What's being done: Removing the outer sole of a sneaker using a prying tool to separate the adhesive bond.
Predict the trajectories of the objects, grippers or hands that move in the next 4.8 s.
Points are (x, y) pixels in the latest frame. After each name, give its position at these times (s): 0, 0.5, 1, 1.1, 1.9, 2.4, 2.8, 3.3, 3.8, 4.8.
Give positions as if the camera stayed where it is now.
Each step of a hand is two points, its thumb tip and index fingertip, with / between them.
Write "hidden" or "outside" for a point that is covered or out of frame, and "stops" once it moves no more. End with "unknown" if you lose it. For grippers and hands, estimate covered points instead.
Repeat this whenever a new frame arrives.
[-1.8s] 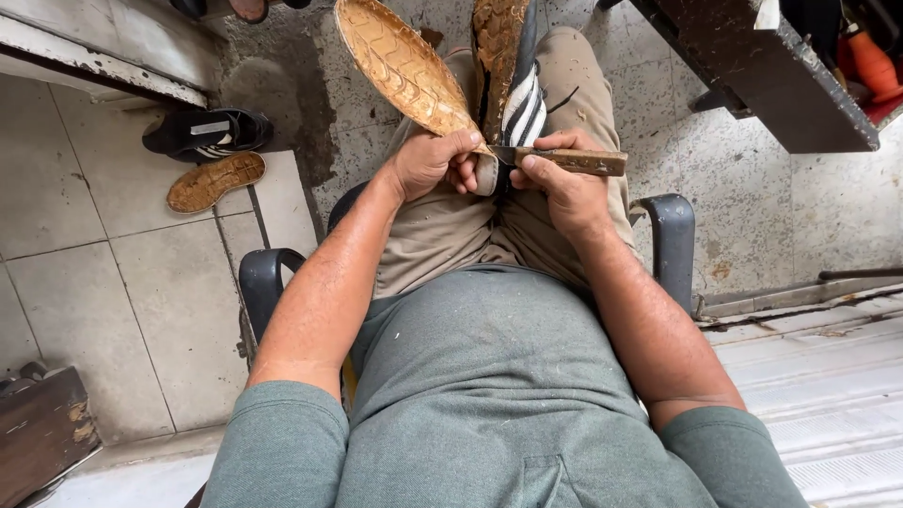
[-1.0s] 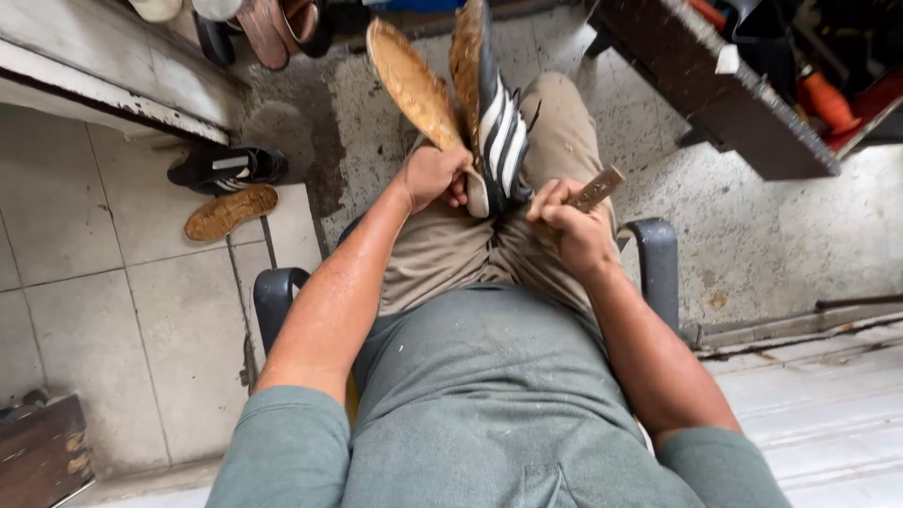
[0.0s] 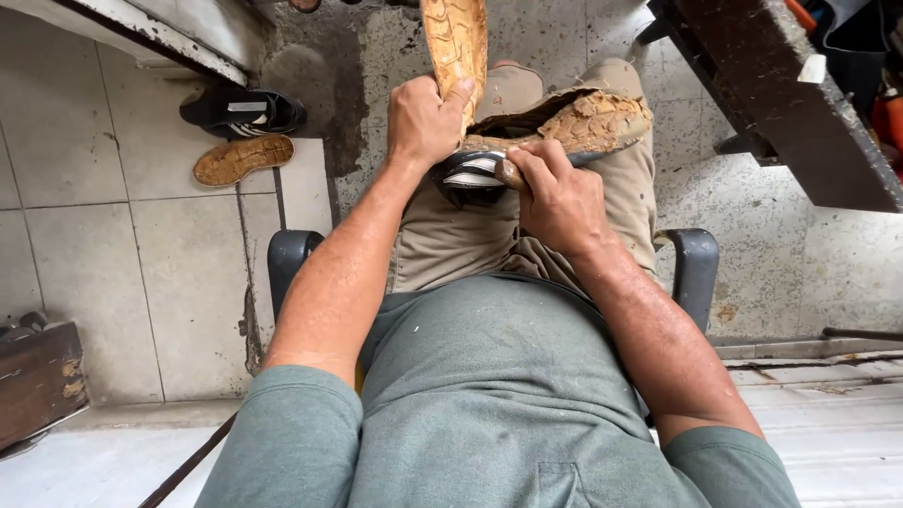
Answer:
black sneaker with white stripes: (543, 144) (531, 141) (519, 127) (536, 125) (509, 148) (486, 138) (503, 152) (514, 168) (506, 152) (516, 137)
tan rubber outer sole: (454, 49) (426, 42) outside (571, 0) (532, 80) (474, 41) (553, 67) (568, 83) (539, 25) (489, 39)
wooden-handled knife: (514, 174) (514, 175) (535, 144) (542, 142) (554, 151) (556, 164) (620, 256) outside (563, 215) (519, 169)
left hand: (466, 81)/(442, 111) (451, 84)/(419, 111) (528, 61)/(499, 81) (537, 70)/(510, 79) (488, 124)/(457, 83) (443, 122)/(456, 92) (508, 111)/(466, 115) (541, 127)/(498, 117) (514, 104)/(463, 122) (501, 99)/(473, 134)
right hand: (510, 172)/(511, 148) (514, 174)/(516, 159) (533, 149)/(538, 115) (532, 165)/(541, 117) (526, 182)/(534, 139) (527, 180)/(528, 167) (584, 258)/(577, 226) (847, 498)/(859, 492) (569, 230)/(564, 203) (519, 180)/(520, 163)

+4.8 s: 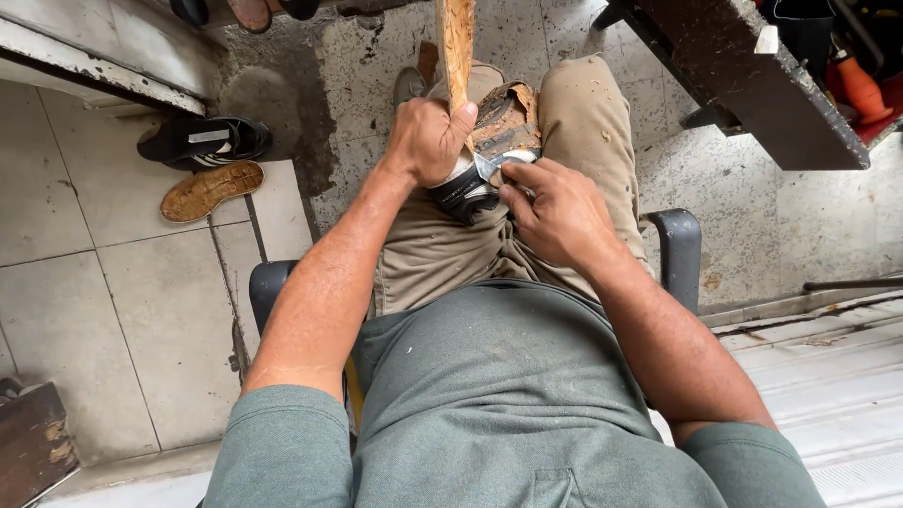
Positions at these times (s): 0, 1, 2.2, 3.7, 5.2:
tan rubber outer sole: (456, 49) (401, 61) (378, 88) (483, 53) (548, 14)
wooden-handled knife: (502, 178) (489, 194) (474, 218) (463, 206) (516, 120)
left hand: (475, 108)/(450, 146) (442, 107)/(451, 145) (402, 104)/(424, 99) (438, 154)/(421, 186) (481, 84)/(457, 63)
right hand: (503, 189)/(501, 171) (487, 199)/(489, 197) (480, 232)/(478, 230) (472, 224)/(463, 191) (511, 154)/(511, 121)

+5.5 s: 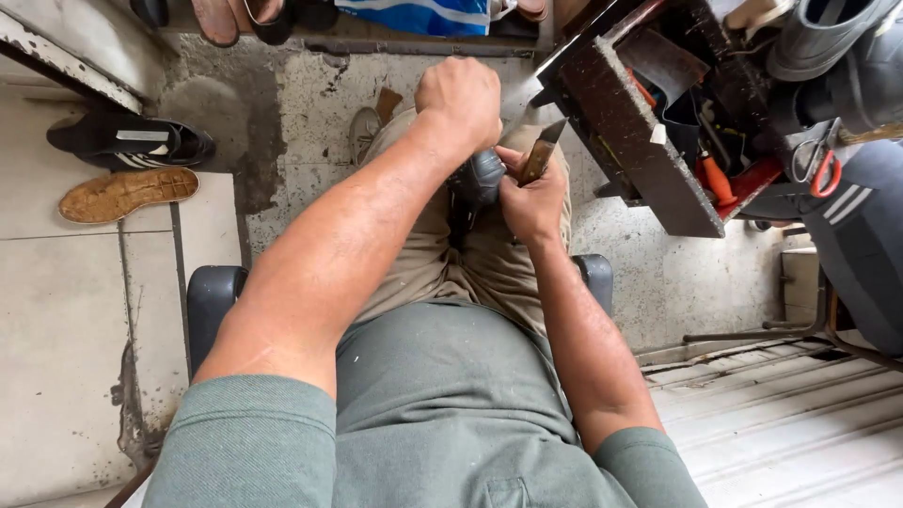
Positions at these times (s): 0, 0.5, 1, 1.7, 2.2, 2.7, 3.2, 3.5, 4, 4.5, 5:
black sneaker with white stripes: (480, 176) (470, 184) (472, 195) (467, 190) (461, 186) (467, 193) (467, 184) (502, 185) (515, 190) (520, 193) (511, 188)
tan rubber outer sole: (495, 87) (465, 94) (473, 100) (482, 86) (464, 81) (418, 96) (453, 75) (552, 48) (560, 66) (571, 71) (553, 63)
wooden-handled knife: (540, 155) (521, 160) (526, 167) (463, 206) (444, 209) (458, 252) (497, 183) (596, 136) (571, 159) (568, 146) (583, 191)
left hand: (485, 116)/(475, 86) (448, 144)/(430, 149) (454, 162)/(435, 191) (436, 168)/(424, 188) (432, 168)/(424, 192) (410, 169)/(419, 182) (449, 148)/(439, 163) (530, 110)/(499, 141) (540, 111)/(520, 139) (547, 116)/(529, 140) (533, 109)/(521, 130)
right hand: (503, 177)/(500, 162) (500, 182)/(499, 168) (500, 188)/(514, 186) (473, 221)/(462, 200) (449, 218)/(445, 213) (463, 256)/(458, 252) (454, 210)/(479, 174) (528, 180)/(582, 164) (571, 167)/(580, 158) (568, 148)/(584, 163) (565, 202)/(596, 202)

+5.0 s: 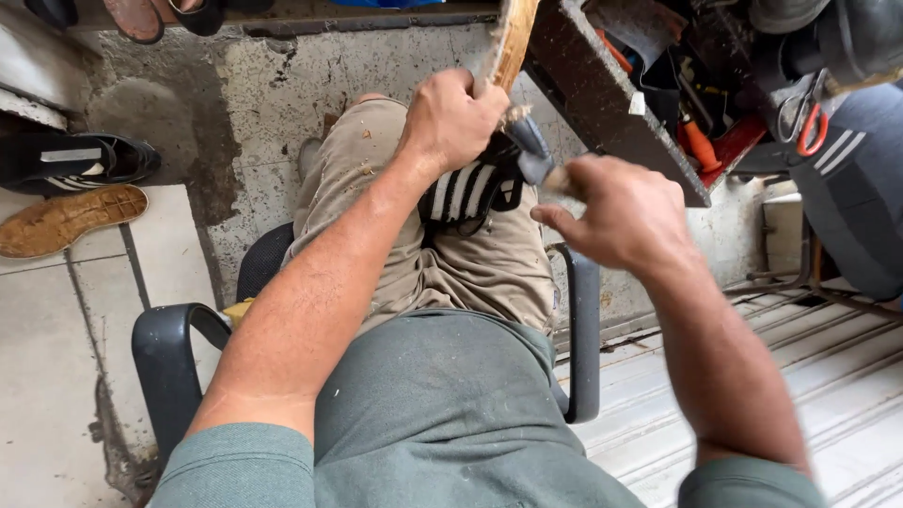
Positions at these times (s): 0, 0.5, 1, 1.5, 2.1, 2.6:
black sneaker with white stripes: (480, 181) (478, 169) (489, 171) (494, 178) (502, 172) (508, 159)
tan rubber outer sole: (514, 35) (501, 40) (541, 50) (446, 76) (379, 86) (384, 84)
wooden-handled knife: (557, 179) (561, 107) (542, 127) (543, 166) (531, 117) (529, 124)
left hand: (496, 90)/(484, 115) (487, 108)/(490, 108) (508, 109)/(492, 121) (487, 128)/(488, 123) (480, 149)/(465, 129) (489, 149)/(482, 144)
right hand: (539, 193)/(572, 189) (515, 140)/(536, 117) (542, 127)/(554, 125) (533, 174)/(555, 163) (506, 136)/(537, 102) (526, 136)/(543, 117)

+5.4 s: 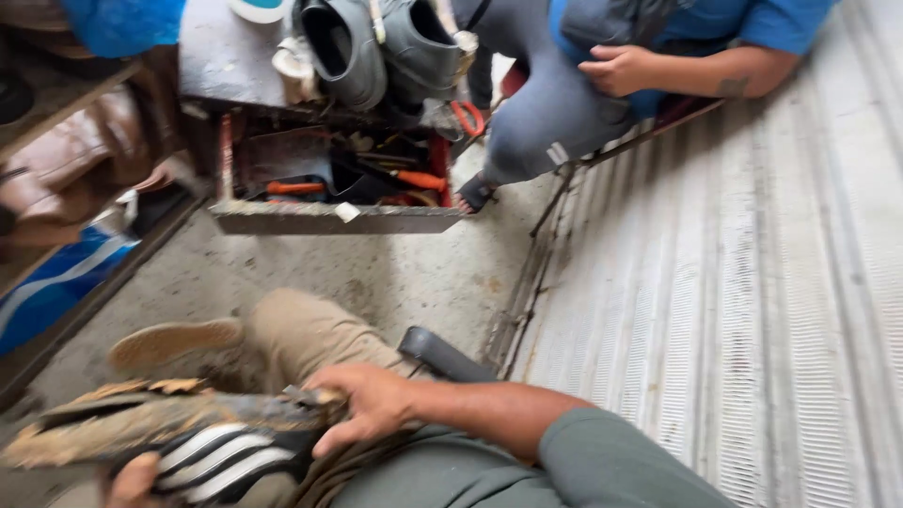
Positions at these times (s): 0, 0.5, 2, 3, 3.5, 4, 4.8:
black sneaker with white stripes: (190, 440) (248, 403) (233, 463) (263, 443) (267, 454) (274, 434) (264, 449)
wooden-handled knife: (325, 399) (325, 352) (284, 431) (307, 371) (254, 388) (329, 438) (335, 269)
black insole with white label: hidden hidden hidden (287, 375) (272, 372) (321, 406) (321, 319)
left hand: (164, 466)/(160, 438) (277, 411)/(202, 364) (230, 450)/(172, 427) (237, 469)/(203, 448) (234, 421)/(239, 436) (229, 372)/(225, 383) (188, 447)/(164, 386)
right hand: (323, 447)/(310, 397) (299, 383)/(302, 355) (265, 462)/(245, 439) (301, 405)/(287, 388) (231, 455)/(267, 397) (318, 447)/(322, 438) (295, 306)/(297, 276)

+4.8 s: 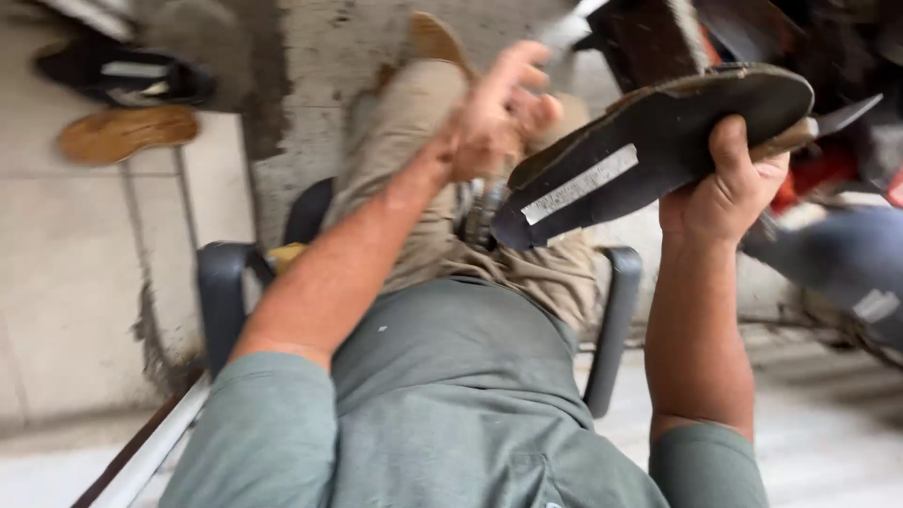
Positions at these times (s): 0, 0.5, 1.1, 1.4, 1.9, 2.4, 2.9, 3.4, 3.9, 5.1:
black sneaker with white stripes: (480, 209) (480, 209) (480, 209) (480, 209) (483, 157) (498, 158) (513, 168) (519, 156) (501, 161) (509, 180)
wooden-handled knife: (797, 134) (600, 140) (605, 167) (605, 167) (598, 202) (545, 170) (547, 186) (567, 196) (558, 193) (557, 175)
black insole with white label: (649, 152) (243, 129) (148, 120) stops
left hand: (543, 108)/(539, 54) (217, 138)/(211, 126) (177, 102)/(148, 100) (313, 55)/(295, 30) (486, 110)/(494, 86) (507, 131)/(518, 100) (509, 152)/(516, 114) (494, 207)/(496, 150) (458, 170)/(460, 150) (519, 206)/(510, 126)
right hand: (724, 119)/(748, 101) (586, 115)/(596, 107) (582, 166)/(593, 159) (574, 169)/(589, 164) (568, 199)/(583, 190) (503, 186)/(533, 182) (512, 195)/(537, 191) (537, 206)/(551, 195) (527, 207)/(543, 191) (547, 184)/(552, 176)

